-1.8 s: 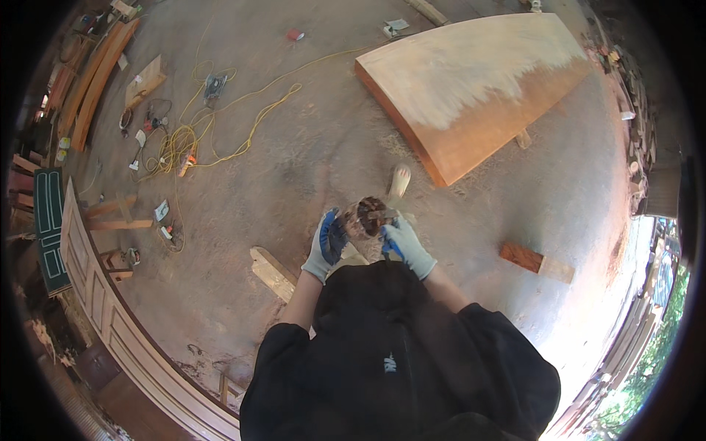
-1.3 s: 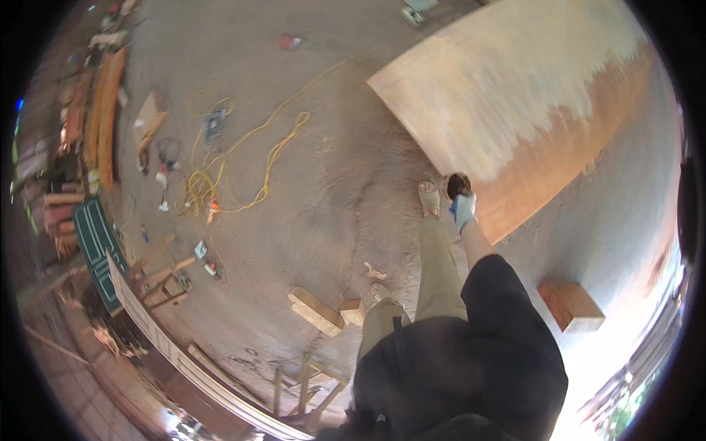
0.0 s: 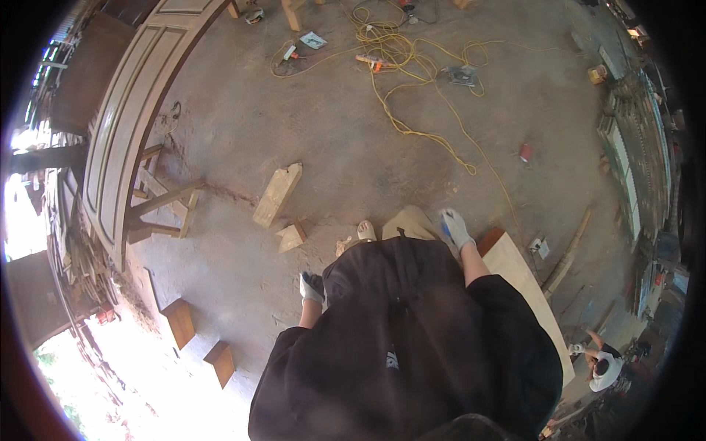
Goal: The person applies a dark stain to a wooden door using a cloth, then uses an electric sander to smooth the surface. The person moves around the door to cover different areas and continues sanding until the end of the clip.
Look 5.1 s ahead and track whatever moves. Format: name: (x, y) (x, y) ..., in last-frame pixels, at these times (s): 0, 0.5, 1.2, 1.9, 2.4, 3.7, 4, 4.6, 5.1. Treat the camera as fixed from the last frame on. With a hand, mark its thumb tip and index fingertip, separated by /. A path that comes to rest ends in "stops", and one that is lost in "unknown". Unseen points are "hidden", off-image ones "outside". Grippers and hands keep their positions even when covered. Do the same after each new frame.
grey electric sander: (462, 76) (462, 76) (462, 76) (466, 78) outside (528, 80) (530, 90) (472, 89) (430, 82)
yellow power cord: (392, 50) (392, 50) (392, 50) (392, 50) (408, 55) (448, 100) (446, 94) (435, 62) (439, 49)
red power strip: (372, 62) (372, 62) (372, 62) (372, 62) (372, 62) (372, 62) (372, 62) (395, 38) (395, 39)
left hand: (301, 269)/(308, 278) (314, 175)/(318, 183) (389, 47)/(382, 51) (431, 65)/(414, 54) (453, 50)/(457, 59) (447, 84)/(442, 89) (454, 95)/(446, 98) (479, 71)/(476, 72) (496, 50)/(495, 54)
right hand: (444, 213)/(441, 214) (454, 177)/(453, 179) (464, 94)/(463, 96) (462, 79)/(459, 79) (497, 10)/(496, 10) (531, 90)/(535, 93) (534, 98)/(537, 101) (481, 97)/(482, 93) (440, 84)/(439, 80)

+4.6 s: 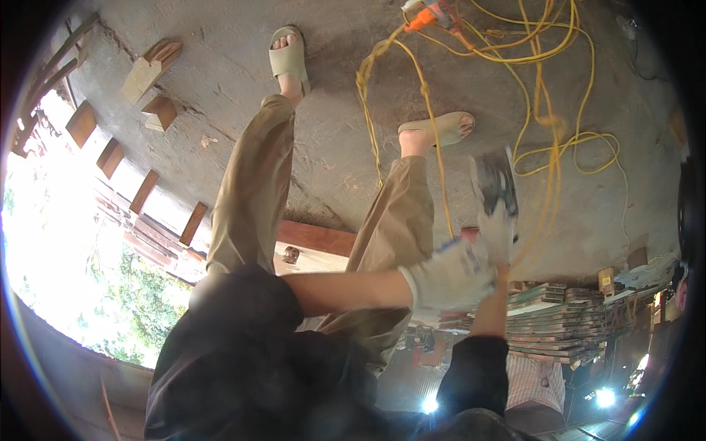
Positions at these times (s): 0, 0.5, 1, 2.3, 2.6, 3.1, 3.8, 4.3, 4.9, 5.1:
grey electric sander: (494, 190) (464, 94) (426, 66) (402, 63) (343, 66) (316, 39) (316, 39) (303, 62) hidden hidden
yellow power cord: (537, 77) (567, 123) (563, 162) (366, 73) (386, 86) (500, 116) (500, 62) (500, 62) (500, 62) outside
red power strip: (439, 11) (405, 39) (421, 20) (391, 12) (400, 8) outside (531, 112) stops
left hand: (476, 291)/(481, 277) (451, 402)/(464, 381) (471, 334)/(478, 309) (365, 115)/(369, 103) (372, 174)/(374, 149) (357, 281)/(367, 267) (383, 226)/(384, 205) (349, 271)/(352, 243) (57, 271)/(68, 261) (77, 303)/(89, 308)
right hand: (482, 210)/(496, 203) (468, 130)/(485, 113) (595, 238)/(566, 212) (410, 106)/(422, 93) (370, 97)/(378, 67) (521, 144)/(562, 129) (342, 140)/(370, 117) (342, 114)/(360, 91) (123, 439)/(105, 426) (118, 438)/(100, 425)

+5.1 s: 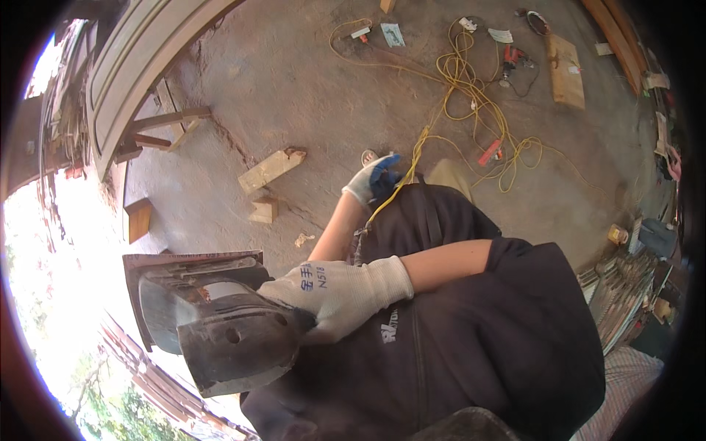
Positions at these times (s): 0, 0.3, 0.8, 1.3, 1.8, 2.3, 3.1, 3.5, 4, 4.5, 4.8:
grey electric sander: (215, 320) (220, 317) (316, 162) (447, 66) outside outside outside outside outside outside outside
yellow power cord: (452, 94) (456, 85) (453, 93) (458, 56) stops
left hand: (387, 154)/(391, 160) (354, 153)/(354, 168) (286, 203)/(290, 191) (273, 93)/(273, 92) outside outside outside outside outside outside outside
right hand: (296, 338)/(268, 303) (294, 335)/(268, 305) (354, 199)/(363, 179) (459, 97)/(480, 106) outside outside outside outside outside outside outside

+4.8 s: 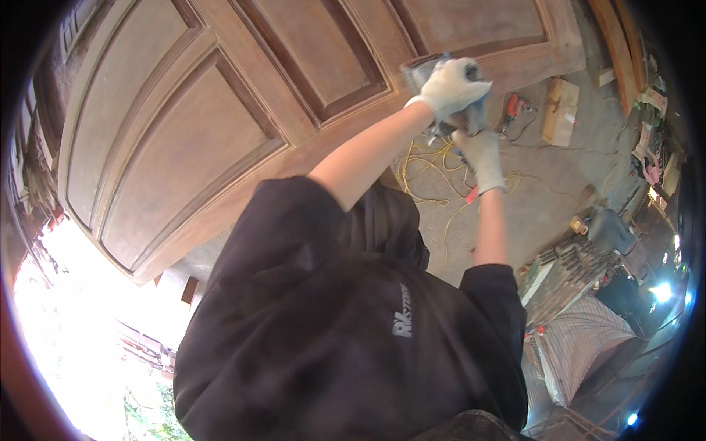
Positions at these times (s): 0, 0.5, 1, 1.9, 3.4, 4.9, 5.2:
grey electric sander: (450, 94) (366, 121) (419, 109) (307, 181) (184, 249) (133, 287) (124, 286)
left hand: (484, 85)/(470, 77) (365, 103)/(360, 100) (430, 85)/(420, 86) (306, 173)/(300, 174) (166, 243)/(170, 241) (127, 281)/(128, 279) (117, 280)/(118, 279)
right hand: (454, 132)/(462, 133) (387, 150)/(396, 113) (406, 128)/(435, 88) (331, 196)/(300, 168) (191, 253)/(167, 240) (138, 290)/(126, 285) (129, 290)/(118, 283)

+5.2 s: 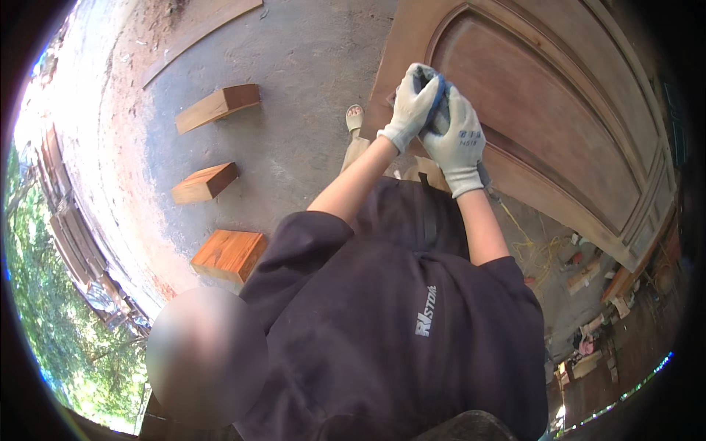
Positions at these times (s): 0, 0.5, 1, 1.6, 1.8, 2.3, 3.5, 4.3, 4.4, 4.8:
grey electric sander: (432, 107) (420, 137) (421, 125) (418, 76) (422, 124) (490, 184) (424, 157) (411, 22) (424, 6) outside
left hand: (439, 80)/(435, 79) (444, 139)/(444, 131) (453, 118)/(452, 117) (447, 57)/(446, 58) (452, 120)/(453, 115) (375, 79)/(371, 56) (431, 197)/(449, 165) (413, 8)/outside outside outside
right hand: (424, 122)/(447, 88) (416, 170)/(442, 136) (422, 149)/(448, 123) (415, 89)/(441, 63) (428, 150)/(450, 120) (492, 189)/(522, 184) (424, 185)/(444, 166) (408, 10)/(420, 10) outside outside

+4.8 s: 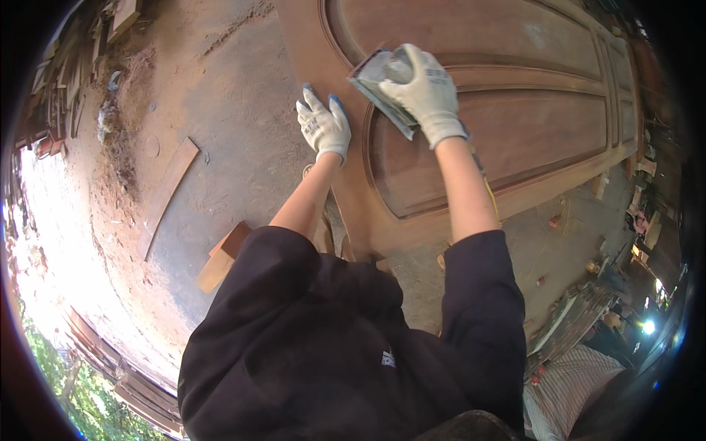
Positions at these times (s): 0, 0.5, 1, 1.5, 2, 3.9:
grey electric sander: (388, 88) (487, 72) (492, 83) (467, 92) (459, 87) (313, 42)
left hand: (336, 98)/(308, 86) (343, 102)/(313, 89) (346, 101)/(318, 88) (342, 101)/(314, 89) (344, 101)/(317, 88) (332, 150)/(313, 138)
right hand: (389, 79)/(410, 49) (485, 51)/(509, 38) (495, 70)/(520, 57) (475, 88)/(499, 65) (466, 80)/(488, 57) (282, 33)/(304, 5)

